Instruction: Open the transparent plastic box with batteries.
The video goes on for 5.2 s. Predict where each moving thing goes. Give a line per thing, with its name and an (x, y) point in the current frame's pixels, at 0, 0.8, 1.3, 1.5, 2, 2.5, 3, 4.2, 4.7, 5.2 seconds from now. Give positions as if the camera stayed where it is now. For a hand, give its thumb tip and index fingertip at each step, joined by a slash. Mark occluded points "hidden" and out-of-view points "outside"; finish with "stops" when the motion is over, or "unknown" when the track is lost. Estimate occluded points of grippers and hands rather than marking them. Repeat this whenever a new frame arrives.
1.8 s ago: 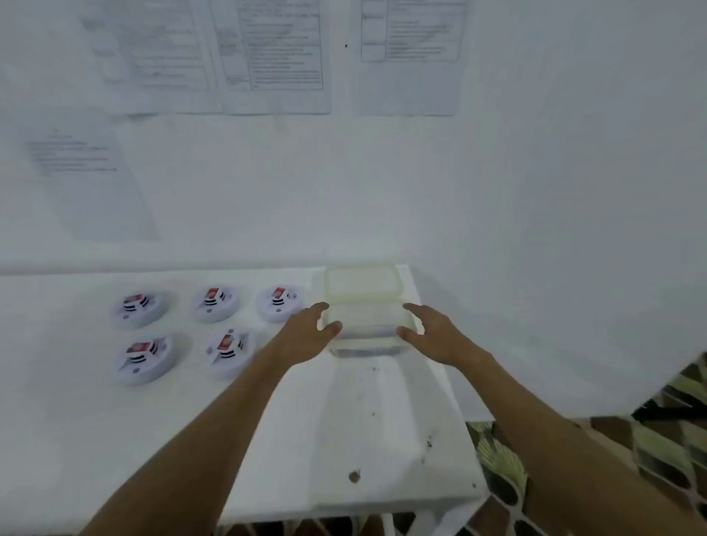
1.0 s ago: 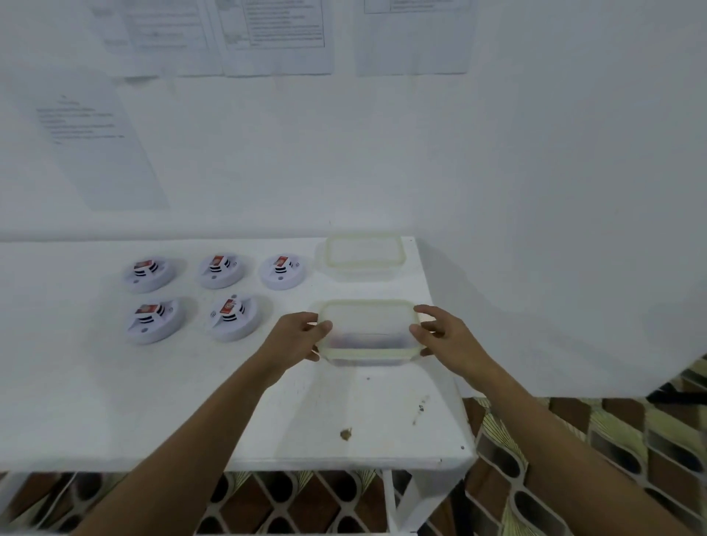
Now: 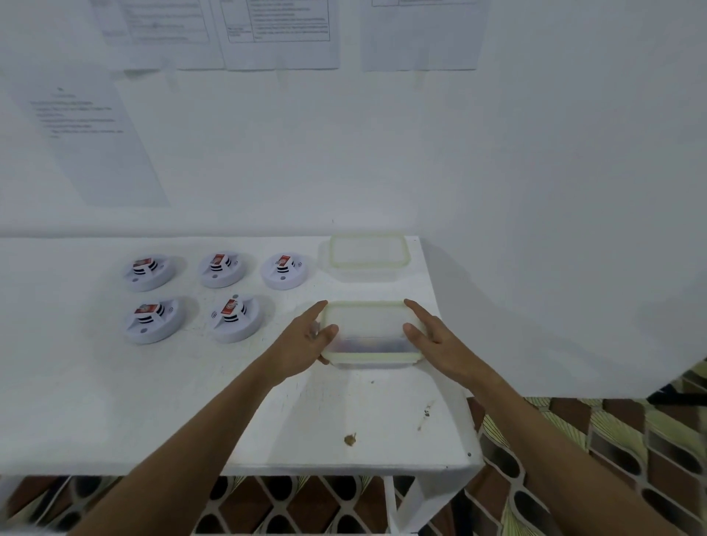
clear plastic box with batteries: (370, 340) (368, 356) (368, 354) (368, 353) (370, 356) (370, 363) (367, 373) stops
translucent green-rimmed lid: (370, 329) (367, 346) (367, 346) (367, 345) (369, 347) (370, 355) (366, 364) (365, 238) (361, 273) (363, 227)
clear plastic box: (369, 260) (369, 260) (369, 260) (369, 260) (369, 260) (369, 260) (369, 260) (369, 264) (363, 299) (366, 306)
translucent green-rimmed lid: (369, 251) (369, 251) (369, 251) (369, 251) (369, 251) (369, 251) (369, 251) (369, 256) (363, 291) (365, 298)
left hand: (336, 324)/(330, 300) (341, 335)/(308, 307) (361, 343)/(328, 304) (359, 340)/(333, 304) (357, 340)/(326, 297) (367, 336)/(357, 272) (331, 362)/(299, 327) (341, 233)/(316, 216) (333, 271)/(310, 248) (338, 222)/(309, 197)
right hand: (405, 322)/(404, 298) (371, 344)/(391, 305) (366, 339)/(394, 295) (373, 342)/(395, 300) (366, 344)/(401, 294) (380, 347)/(400, 285) (391, 360)/(421, 307) (383, 240)/(405, 210) (383, 278)/(409, 238) (386, 231)/(409, 195)

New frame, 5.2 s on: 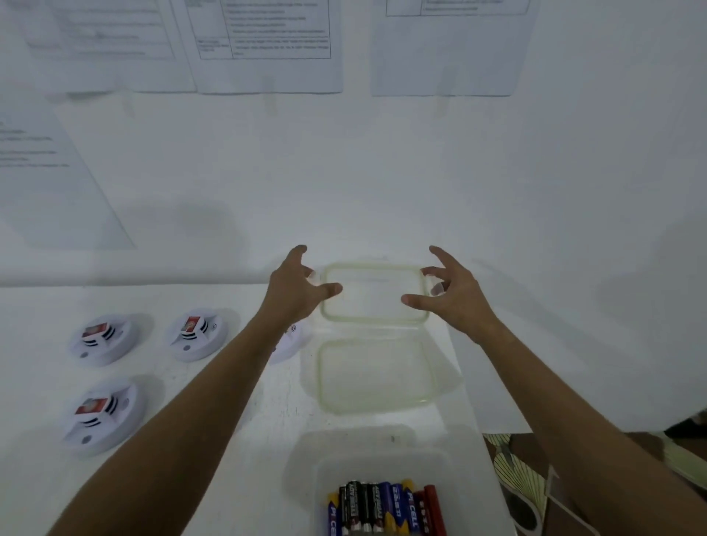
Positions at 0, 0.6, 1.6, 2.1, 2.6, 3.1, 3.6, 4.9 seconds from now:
translucent green-rimmed lid: (374, 294) (370, 313) stops
left hand: (342, 286)/(305, 248) (344, 316)/(329, 273) (347, 361)/(311, 330) (346, 365)/(318, 331) (358, 351)/(312, 307) (361, 363)/(315, 311) (360, 369)/(327, 324) (345, 381)/(312, 331)
right hand: (403, 297)/(429, 247) (394, 321)/(410, 278) (401, 359)/(425, 320) (401, 364)/(431, 318) (393, 379)/(407, 307) (378, 378)/(402, 309) (386, 370)/(422, 317) (396, 375)/(432, 317)

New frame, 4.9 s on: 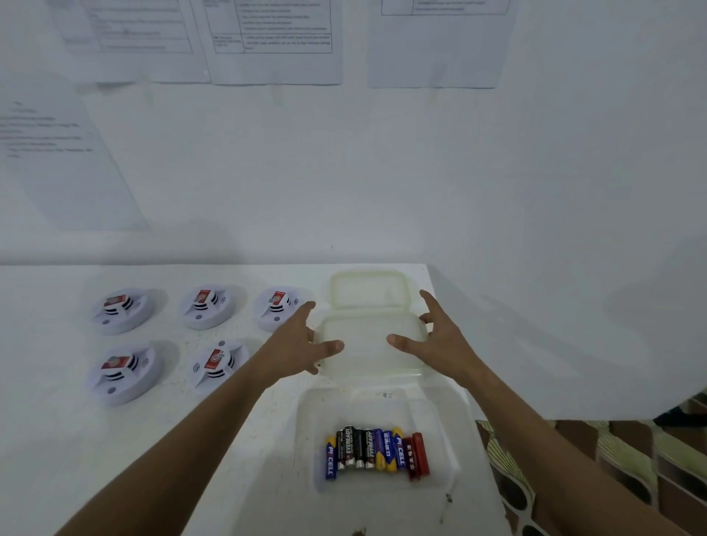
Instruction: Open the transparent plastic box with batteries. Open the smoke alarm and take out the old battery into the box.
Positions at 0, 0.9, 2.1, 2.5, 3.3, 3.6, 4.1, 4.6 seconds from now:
clear plastic box with batteries: (376, 440) (376, 440) (376, 438) (374, 424) (371, 388) stops
clear plastic box: (371, 353) (366, 336) stops
translucent green-rimmed lid: (371, 344) (371, 274) (370, 289) stops
black battery: (358, 448) (358, 448) (360, 448) (358, 433) (356, 397) stops
left hand: (343, 342)/(313, 301) (344, 273)/(317, 236) (346, 516)/(317, 380) (346, 486)/(308, 371) (347, 433)/(310, 339) (344, 417)/(299, 334) (213, 390)/(184, 319) (198, 405)/(191, 329)
right hand: (389, 337)/(422, 289) (398, 277)/(417, 236) (425, 489)/(442, 375) (417, 482)/(435, 371) (407, 432)/(437, 349) (407, 430)/(442, 342) (236, 398)/(257, 316) (203, 407)/(246, 331)

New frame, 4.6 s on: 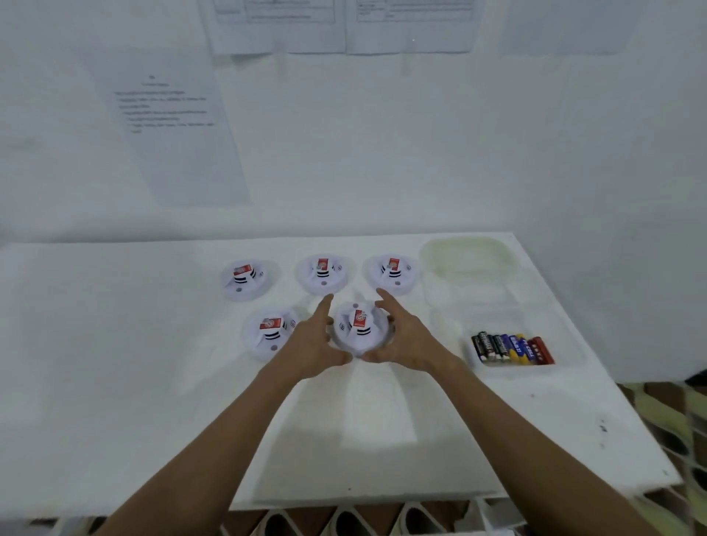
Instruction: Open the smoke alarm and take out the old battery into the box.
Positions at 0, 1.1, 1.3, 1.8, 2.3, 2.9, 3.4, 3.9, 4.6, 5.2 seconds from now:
round white smoke alarm: (360, 327) (395, 314) (393, 316) (390, 316) (383, 307) (393, 316) (391, 318) (390, 321) stops
left hand: (355, 359)/(331, 293) (386, 357)/(375, 285) (381, 358)/(375, 291) (379, 348)/(377, 286) (375, 344)/(365, 281) (374, 344)/(375, 281) (380, 343)/(371, 294) (387, 347)/(365, 306) (384, 358)/(367, 316) (381, 357)/(361, 317)
right hand: (361, 360)/(380, 294) (402, 355)/(390, 284) (401, 357)/(388, 285) (401, 358)/(389, 282) (397, 344)/(392, 277) (403, 362)/(387, 286) (397, 360)/(386, 290) (396, 360)/(383, 293) (392, 369)/(384, 298) (392, 366)/(384, 295)

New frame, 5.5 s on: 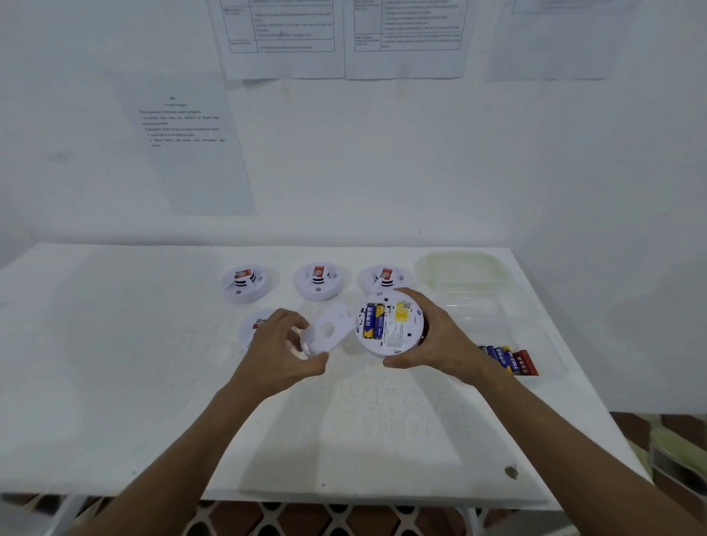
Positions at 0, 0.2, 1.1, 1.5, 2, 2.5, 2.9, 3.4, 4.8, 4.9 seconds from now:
round white smoke alarm: (390, 323) (398, 322) (387, 330) (432, 318) (499, 309) (501, 306) (496, 304) (500, 302) (519, 284) (519, 283)
white mounting plate: (327, 329) (327, 355) (336, 370) (336, 370) (336, 370) (336, 370) (336, 370) (336, 370) hidden hidden
blue and yellow battery: (369, 320) (375, 320) (348, 324) (418, 309) (532, 300) (543, 294) (534, 289) (544, 289) (487, 279) (487, 279)
blue and yellow battery: (379, 322) (387, 320) (374, 328) (419, 317) (487, 309) (491, 307) (486, 304) (488, 303) (510, 283) (509, 281)
left hand: (327, 358)/(310, 335) (327, 383)/(308, 355) (357, 341)/(370, 306) (409, 335)/(418, 297) (480, 328)/(472, 305) (487, 325)/(476, 302) (488, 321)/(484, 268) (489, 296)/(490, 277) (452, 289)/(449, 288) (453, 288)/(451, 286)
right hand: (388, 366)/(387, 298) (398, 366)/(396, 297) (381, 375)/(386, 302) (429, 361)/(430, 292) (502, 346)/(493, 280) (505, 340)/(493, 280) (499, 337)/(489, 278) (502, 337)/(490, 281) (520, 318)/(512, 266) (519, 317)/(512, 266)

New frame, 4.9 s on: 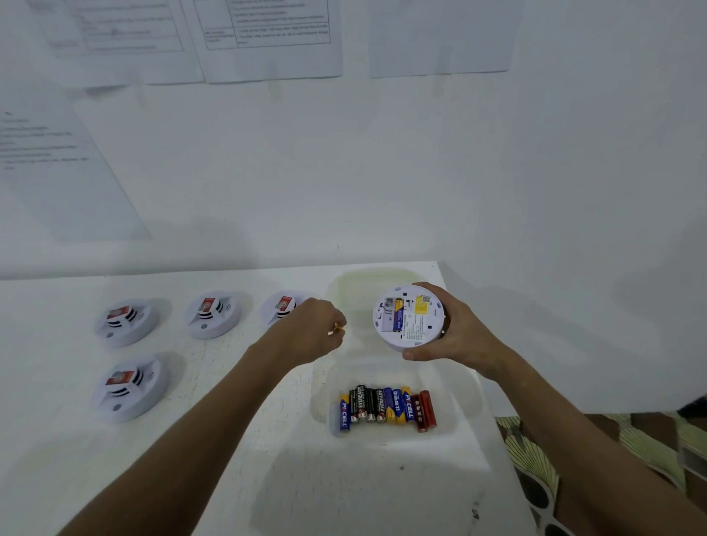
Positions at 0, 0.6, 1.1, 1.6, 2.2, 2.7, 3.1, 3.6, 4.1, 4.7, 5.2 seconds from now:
round white smoke alarm: (409, 317) (409, 318) (393, 323) (389, 332) (389, 330) (402, 324) (424, 319) (424, 323) (432, 340) (429, 369) (426, 363)
blue and yellow battery: (338, 327) (352, 354) stops
blue and yellow battery: (398, 315) (399, 316) (380, 324) (377, 335) (375, 328) (383, 322) (361, 303) (358, 344) (374, 353) stops
black battery: (370, 403) (370, 403) (370, 403) (370, 403) (370, 403) (370, 403) (370, 403) (370, 403) (370, 403) (370, 403) (364, 367)
left hand: (342, 323)/(346, 317) (356, 332)/(348, 321) (377, 332)/(380, 300) (375, 340)/(377, 310) (375, 331)/(372, 307) (380, 313)/(382, 295) (361, 300)/(360, 286) (362, 331)/(359, 324) (371, 375)/(360, 361) (371, 422)/(366, 378) (372, 393)/(365, 351)
right hand: (406, 359)/(403, 296) (406, 359)/(404, 295) (395, 370)/(387, 294) (391, 377)/(383, 305) (390, 372)/(382, 303) (400, 367)/(394, 297) (420, 361)/(420, 292) (420, 365)/(420, 296) (429, 386)/(427, 312) (430, 418)/(426, 340) (425, 412)/(421, 332)

